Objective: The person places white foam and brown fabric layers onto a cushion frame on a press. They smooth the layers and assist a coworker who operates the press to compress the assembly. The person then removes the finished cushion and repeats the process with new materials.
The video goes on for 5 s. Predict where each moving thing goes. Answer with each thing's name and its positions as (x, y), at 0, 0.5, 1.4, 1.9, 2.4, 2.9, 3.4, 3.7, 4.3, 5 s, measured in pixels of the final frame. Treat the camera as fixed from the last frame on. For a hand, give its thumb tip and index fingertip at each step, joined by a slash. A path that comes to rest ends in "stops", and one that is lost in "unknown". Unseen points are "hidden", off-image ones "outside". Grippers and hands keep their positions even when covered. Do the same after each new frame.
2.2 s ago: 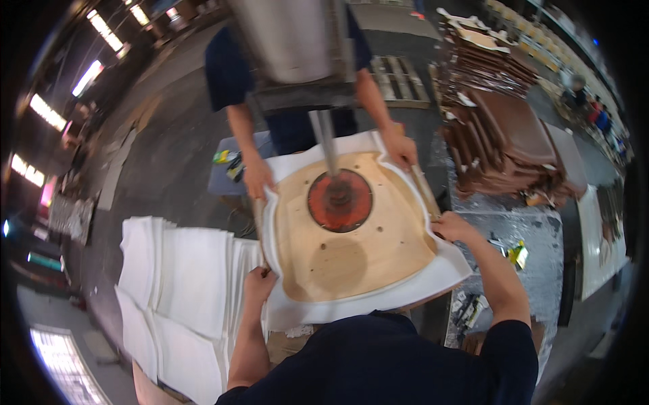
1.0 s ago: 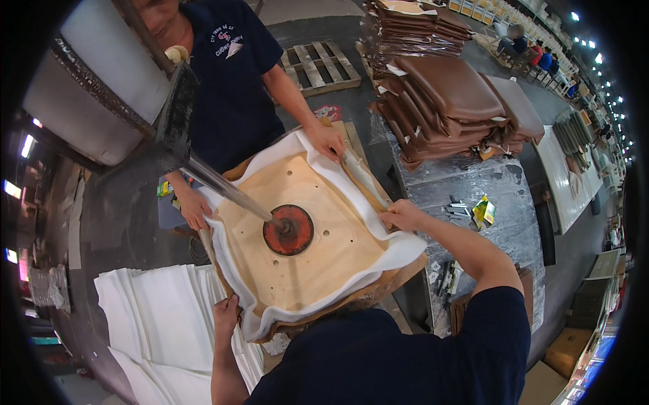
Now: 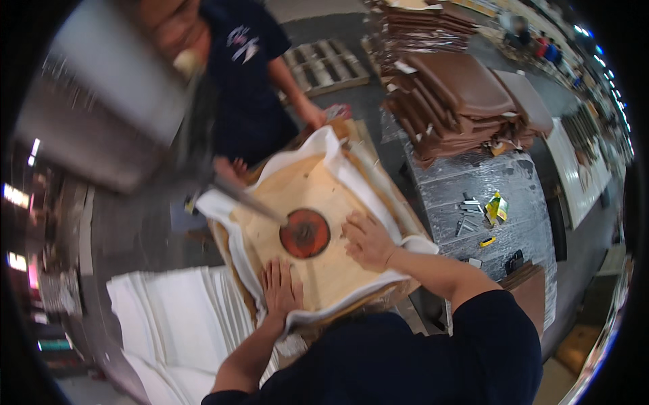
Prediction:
seat cushion assembly (plywood, white foam, brown cover): (309, 231) (306, 243) (309, 235) (308, 237) (311, 232) (328, 233) (330, 232) (315, 235) (309, 235) (308, 230)
grey pneumatic staple gun: (464, 276) (464, 276) (464, 276) (464, 276) (464, 276) (466, 271) (464, 275) (460, 282) (422, 283) (400, 257)
left hand: (299, 280)/(283, 257) (272, 295)/(276, 291) (326, 299)/(346, 309) (319, 308)/(340, 318) (294, 308)/(308, 316) (362, 292)/(355, 277) (371, 280)/(365, 273) (381, 266)/(373, 266) (383, 274)/(373, 271) (378, 258)/(373, 260)
right hand: (346, 249)/(341, 227) (396, 236)/(393, 236) (392, 252)/(391, 270) (391, 253)/(397, 270) (379, 262)/(376, 277) (463, 279)/(467, 277) (458, 274)/(467, 266) (449, 283)/(452, 272) (413, 294)/(412, 270) (395, 268)/(400, 262)

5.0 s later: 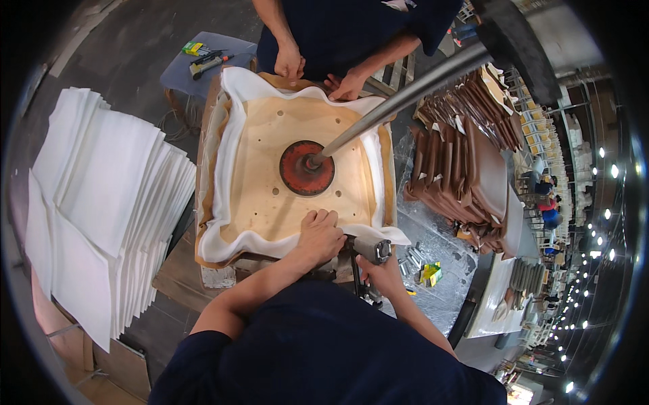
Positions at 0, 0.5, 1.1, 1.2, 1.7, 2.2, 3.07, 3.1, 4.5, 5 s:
grey pneumatic staple gun: (369, 252) (367, 247) (366, 246) (365, 245) (358, 261) (360, 256) (310, 269) (310, 268) (366, 245) (365, 244)
left hand: (345, 240)/(338, 238) (343, 243)/(337, 236) (342, 242)/(339, 238) (342, 242)/(338, 238) (283, 267)/(279, 256) (279, 256)/(271, 249) (285, 252)/(280, 250) (285, 252)/(280, 250) (340, 238)/(335, 234) (336, 245)/(330, 238)
right hand: (357, 258)/(362, 256) (354, 252)/(360, 247) (352, 251)/(358, 249) (352, 251)/(358, 248) (340, 267)/(351, 254) (344, 260)/(356, 251) (291, 273)/(298, 274) (290, 273)/(298, 274) (351, 253)/(358, 251) (349, 251)/(360, 242)

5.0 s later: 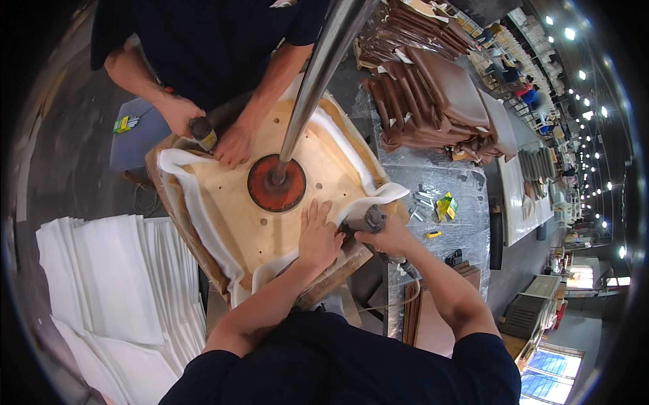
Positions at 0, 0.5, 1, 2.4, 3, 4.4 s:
grey pneumatic staple gun: (367, 222) (363, 224) (360, 228) (354, 245) (355, 249) (345, 254)
left hand: (341, 236)/(333, 231) (340, 237)/(332, 234) (338, 242)/(330, 238) (327, 250)/(320, 246) (322, 251)/(317, 247) (307, 252)/(302, 245)
right hand: (355, 238)/(362, 221) (352, 242)/(358, 224) (351, 242)/(357, 230) (341, 258)/(347, 248) (340, 262)/(346, 252) (328, 266)/(335, 255)

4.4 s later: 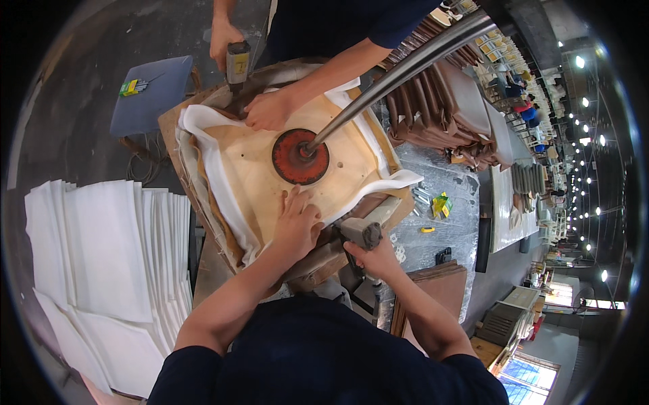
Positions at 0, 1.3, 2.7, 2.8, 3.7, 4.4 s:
seat cushion assembly (plywood, white foam, brown cover): (298, 167) (296, 166) (299, 166) (298, 167) (311, 175) (298, 165)
grey pneumatic staple gun: (360, 234) (350, 240) (351, 257) (348, 256) (344, 252) (344, 245)
left hand: (321, 229)/(317, 222) (320, 228)/(319, 226) (312, 241)/(315, 217) (314, 259)/(317, 239) (292, 270)/(293, 259) (246, 246)/(214, 222)
right hand: (344, 244)/(349, 234) (337, 253)/(339, 240) (333, 261)/(348, 238) (332, 261)/(347, 238) (327, 262)/(340, 232) (326, 256)/(338, 229)

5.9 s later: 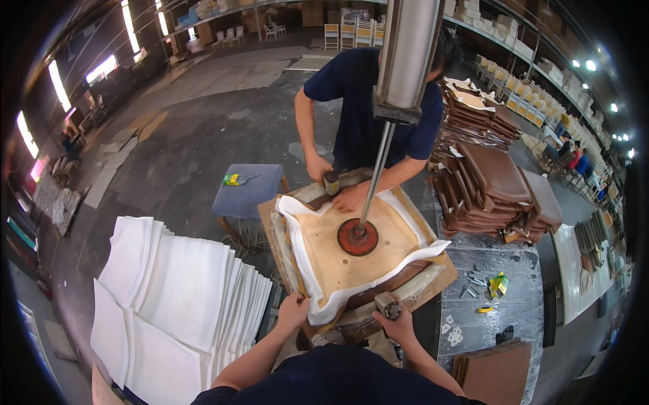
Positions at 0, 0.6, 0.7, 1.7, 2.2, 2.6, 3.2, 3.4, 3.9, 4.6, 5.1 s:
left hand: (309, 298)/(303, 300) (310, 297)/(303, 301) (310, 298)/(303, 301) (309, 296)/(303, 301) (310, 296)/(303, 301) (310, 296)/(303, 301) (312, 296)/(303, 305) (313, 296)/(303, 304) (312, 294)/(302, 303) (314, 302)/(305, 316) (312, 300)/(306, 313)

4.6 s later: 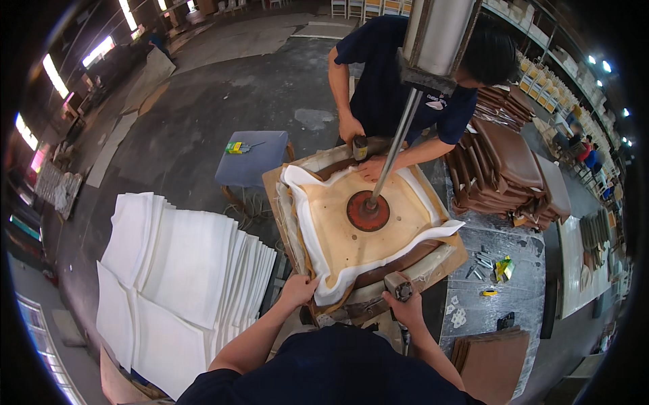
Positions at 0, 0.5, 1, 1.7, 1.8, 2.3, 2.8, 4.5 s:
grey pneumatic staple gun: (399, 287) (397, 287) (400, 287) (384, 327) (371, 332) (404, 308) (427, 291) (420, 273)
left hand: (320, 279)/(311, 294) (318, 276)/(312, 290) (320, 278)/(313, 292) (352, 316)/(350, 312) (347, 316)/(351, 307) (321, 274)/(319, 268) (395, 288)/(393, 280) (401, 274)/(397, 276)
right hand: (383, 294)/(395, 273) (383, 293)/(396, 272) (383, 293)/(398, 273) (370, 339)/(380, 314) (359, 344)/(369, 320) (388, 310)/(406, 297) (415, 295)/(430, 277) (408, 274)/(413, 282)

